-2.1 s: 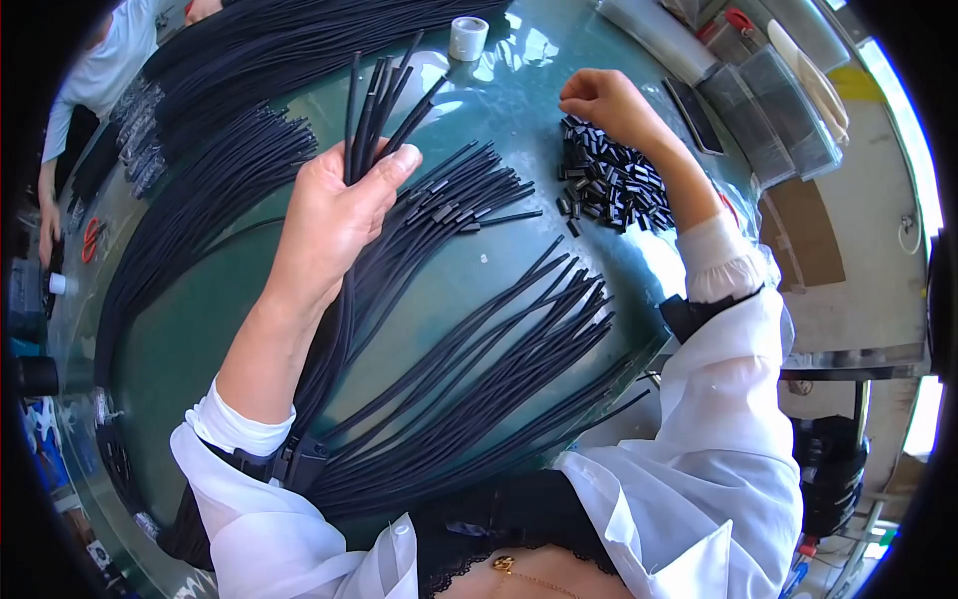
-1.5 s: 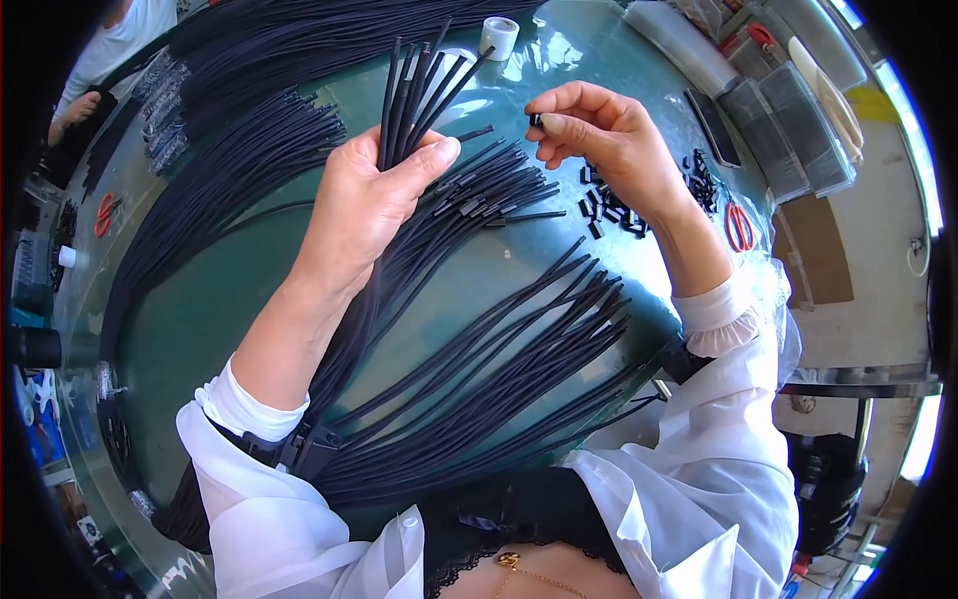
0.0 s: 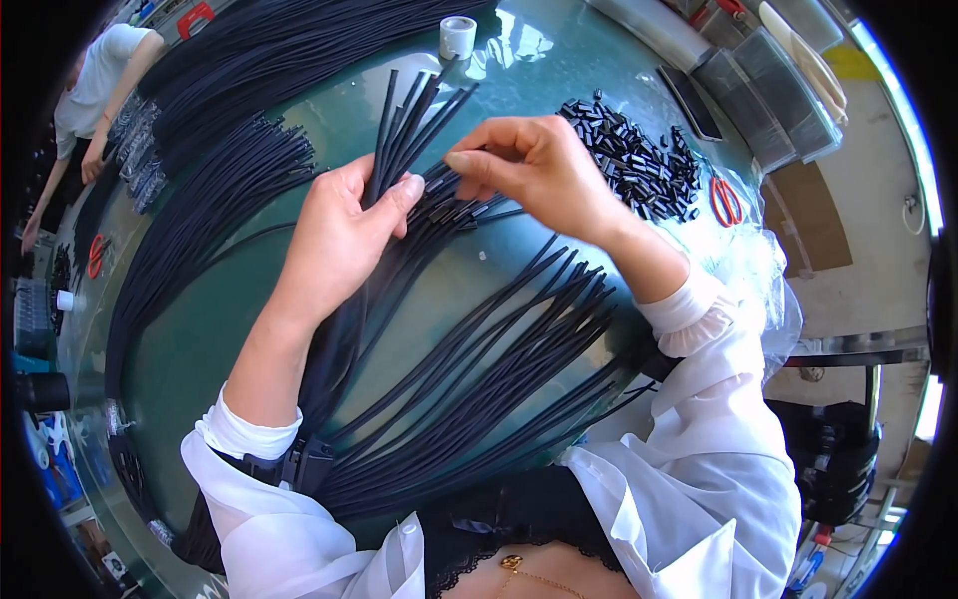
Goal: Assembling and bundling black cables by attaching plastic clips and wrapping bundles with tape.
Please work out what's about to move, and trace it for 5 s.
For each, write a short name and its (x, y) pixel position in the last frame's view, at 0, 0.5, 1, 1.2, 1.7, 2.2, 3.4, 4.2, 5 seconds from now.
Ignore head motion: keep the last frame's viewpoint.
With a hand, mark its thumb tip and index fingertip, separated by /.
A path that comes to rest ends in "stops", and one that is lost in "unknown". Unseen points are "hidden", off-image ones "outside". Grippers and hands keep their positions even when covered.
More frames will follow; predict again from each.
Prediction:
small bunch of black cables: (389, 162) (352, 155) (365, 161) (377, 160) (357, 154) (355, 157) (356, 135) (355, 159) (341, 152)
black plastic clip: hidden hidden (470, 134) (436, 174) hidden hidden hidden hidden hidden
left hand: (419, 180)/(415, 191) (400, 154)/(400, 165) (412, 162)/(409, 175) (418, 165)/(422, 190) (390, 140)/(402, 158) (403, 150)/(398, 164) (387, 136)/(399, 158) (406, 158)/(405, 168) (388, 141)/(396, 153)
right hand: (458, 162)/(451, 163) (529, 106)/(532, 96) (484, 122)/(474, 115) (450, 178)/(439, 165) (570, 107)/(569, 96) (503, 91)/(479, 91) (569, 86)/(570, 78) (475, 128)/(467, 115) (554, 196)/(560, 181)

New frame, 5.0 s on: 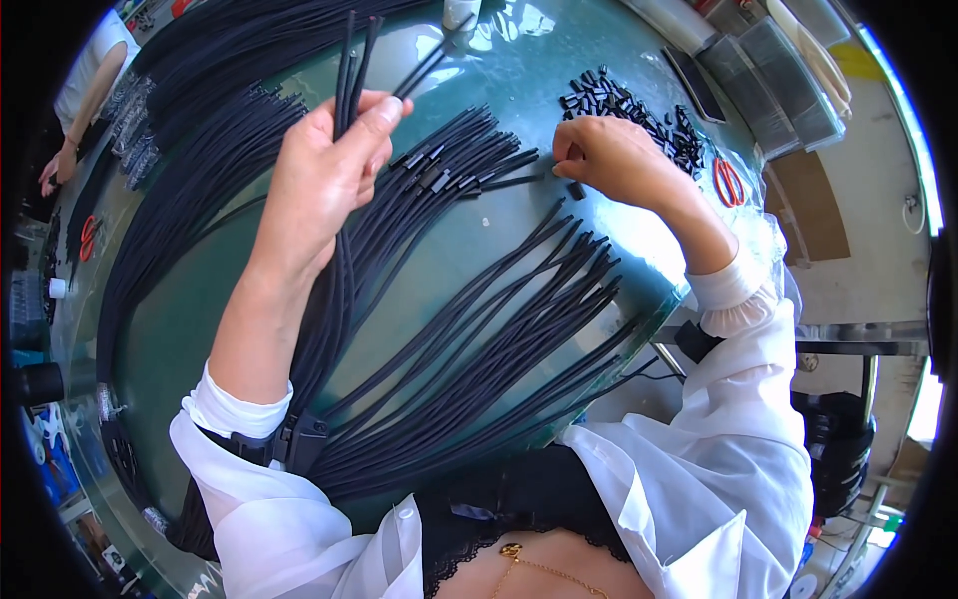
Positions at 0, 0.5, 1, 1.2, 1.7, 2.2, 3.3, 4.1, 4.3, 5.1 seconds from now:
small bunch of black cables: (347, 114) (364, 127) (386, 127) (369, 114) (356, 112) (374, 135) (375, 118) (386, 134) (380, 131) (417, 150)
black plastic clip: hidden (501, 81) (447, 116) (425, 133) hidden hidden hidden hidden hidden hidden
black plastic clip: (576, 190) (576, 190) (576, 190) (576, 190) (562, 181) (546, 68) hidden hidden hidden hidden
black plastic clip: hidden hidden hidden hidden hidden hidden (552, 132) (518, 113) (524, 105) hidden
left hand: (398, 102)/(404, 116) (424, 127)/(418, 139) (443, 120)/(437, 148) (406, 113)/(410, 141) (394, 103)/(418, 119) (430, 134)/(435, 144) (415, 114)/(431, 134) (440, 140)/(429, 158) (436, 138)/(425, 156) (470, 153)/(471, 174)
right hand: (560, 170)/(567, 155) (518, 69)/(504, 68) (456, 119)/(442, 113) (479, 108)/(466, 111) (564, 190)/(567, 173) (563, 62)/(548, 63) (557, 136)/(553, 118) (534, 102)/(509, 103) (532, 102)/(511, 100) (469, 126)/(463, 126)

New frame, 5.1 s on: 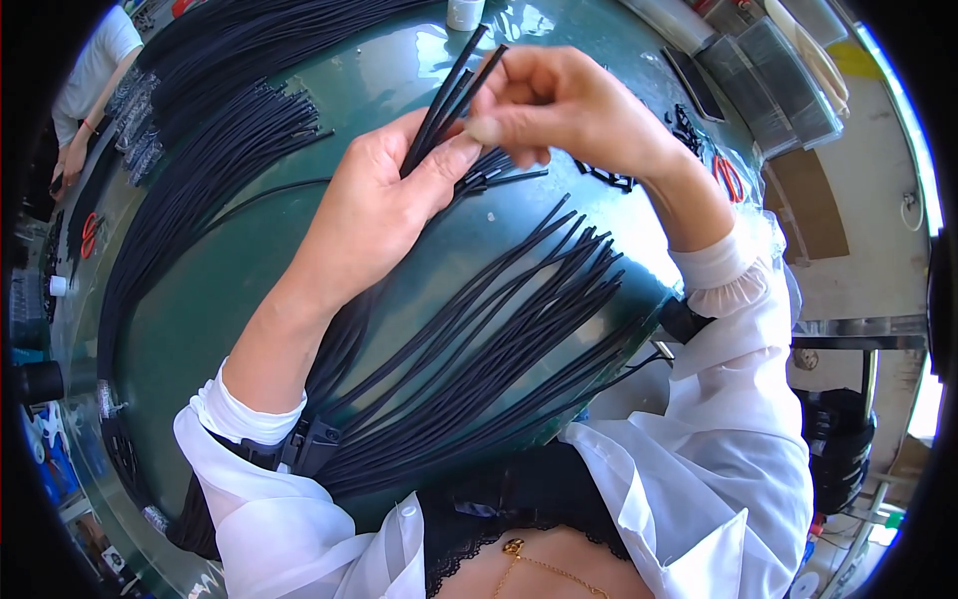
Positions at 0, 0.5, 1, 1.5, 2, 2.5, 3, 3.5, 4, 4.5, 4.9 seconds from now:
small bunch of black cables: (424, 141) (365, 83) (385, 131) (395, 135) (373, 109) (392, 132) (401, 130) (410, 127) (380, 106) (420, 113) (442, 118)
black plastic clip: hidden hidden (549, 152) (523, 115) hidden hidden hidden hidden hidden hidden hidden
black plastic clip: hidden hidden hidden hidden hidden (555, 99) (515, 77) (464, 134) hidden hidden hidden
black plastic clip: hidden hidden hidden hidden hidden hidden hidden hidden hidden (527, 77) (511, 92)
left hand: (476, 143)/(477, 165) (390, 89)/(417, 106) (438, 126)/(437, 138) (452, 139)/(442, 156) (412, 101)/(423, 127) (446, 123)/(449, 145) unknown
right hand: (475, 117)/(468, 119) (584, 158)/(593, 150) (560, 154)/(562, 147) (534, 113)/(521, 103) (515, 110)/(510, 102) (557, 101)/(545, 94) (530, 63)/(505, 59) (478, 132)/(466, 127) (575, 79)/(582, 75) (536, 75)/(524, 67) (531, 87)/(510, 80)

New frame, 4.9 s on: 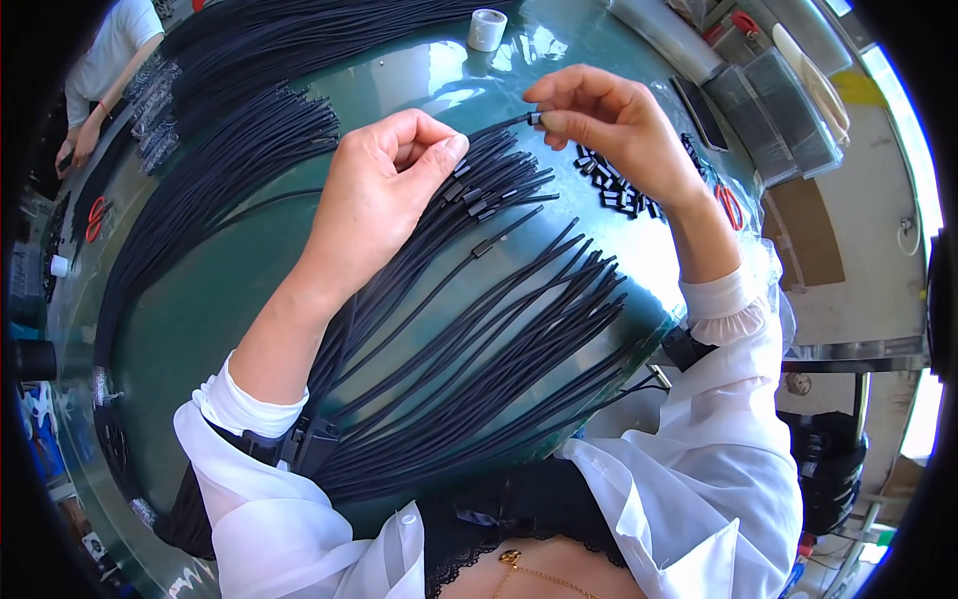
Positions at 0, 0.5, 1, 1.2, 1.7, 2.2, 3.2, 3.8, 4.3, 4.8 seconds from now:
bundle of black cables with clips: (416, 247) (416, 247) (416, 247) (416, 247) (342, 315) (343, 304) (345, 287) (327, 249) (278, 232) (278, 232)
bundle of plain black cables: (491, 374) (491, 374) (491, 374) (491, 374) (491, 374) (491, 374) (491, 374) (491, 374) (407, 449) (536, 387)
right hand: (554, 115)/(533, 106) (543, 98)/(521, 96) (527, 124)/(512, 129) (542, 137)/(532, 128) (478, 177)/(449, 161) (425, 169)/(399, 161) (449, 165)/(424, 157) (424, 142)/(414, 124) (515, 397)/(459, 334) (595, 380)/(577, 326)

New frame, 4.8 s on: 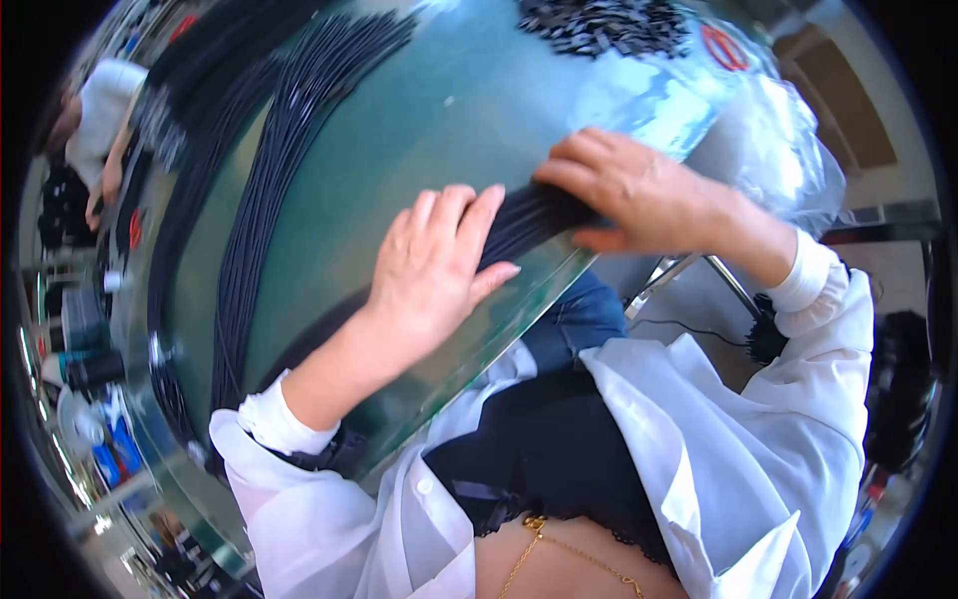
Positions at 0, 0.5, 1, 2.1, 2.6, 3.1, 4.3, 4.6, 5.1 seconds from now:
bundle of plain black cables: (501, 232) (548, 279) (437, 145) (418, 116) (460, 123) (424, 95) (448, 106) (444, 107) (426, 93)
black plastic clip: hidden hidden hidden (573, 62) (511, 129) (527, 166) stops
black plastic clip: hidden hidden hidden hidden hidden (565, 41) (540, 64) (513, 107) (552, 152)
single black cable: hidden hidden hidden (515, 81) (546, 111) (486, 191) stops
single black cable: hidden hidden hidden hidden hidden hidden (516, 86) (531, 111) (503, 199)
left hand: (500, 266)/(495, 191) (549, 292)/(555, 237) (483, 116)/(481, 131) (465, 112)/(454, 121) (509, 117)/(503, 126) (468, 68)/(463, 86) (504, 93)/(490, 107) (485, 87)/(479, 103) (480, 77)/(463, 89)
right hand: (592, 233)/(543, 166) (609, 246)/(609, 232) (608, 52)/(610, 41) (583, 53)/(567, 48) (525, 127)/(529, 110) (587, 47)/(573, 34) (551, 69)/(538, 73) (566, 111)/(559, 113) (596, 55)/(588, 43)

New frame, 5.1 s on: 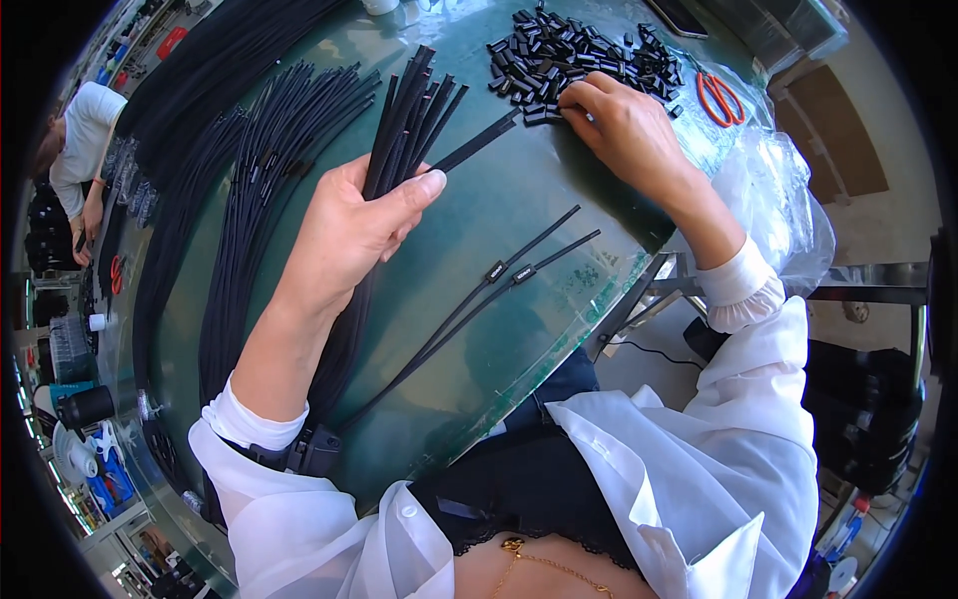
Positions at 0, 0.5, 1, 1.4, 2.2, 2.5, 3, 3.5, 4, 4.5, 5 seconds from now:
bundle of plain black cables: (386, 180) (394, 176) (419, 197) (375, 184) (382, 178) (383, 178) (388, 184) (382, 186) (377, 179) (399, 189) (424, 200)
black plastic clip: hidden (550, 119) (509, 197) hidden hidden hidden hidden hidden hidden hidden hidden
black plastic clip: hidden hidden hidden hidden (531, 117) (538, 121) (541, 144) hidden hidden hidden hidden
black plastic clip: hidden hidden hidden hidden hidden hidden hidden (519, 126) (513, 127) (526, 137) (474, 207)
left hand: (440, 177)/(423, 184) (450, 182)/(431, 189) (473, 203)/(456, 208) (432, 174)/(428, 194) (439, 176)/(428, 185) (442, 180)/(428, 187) (452, 187)/(436, 192) (440, 182)/(434, 200) (432, 175)/(418, 187) unknown
right hand: (576, 116)/(567, 102) (567, 129)/(561, 115) (529, 193)/(522, 176) (558, 186)/(555, 171) (551, 109)/(535, 96) (557, 113)/(546, 104) (552, 144)/(545, 133) (559, 167)/(552, 153) (525, 132)/(513, 119) (533, 137)/(520, 129) (498, 207)/(487, 191)

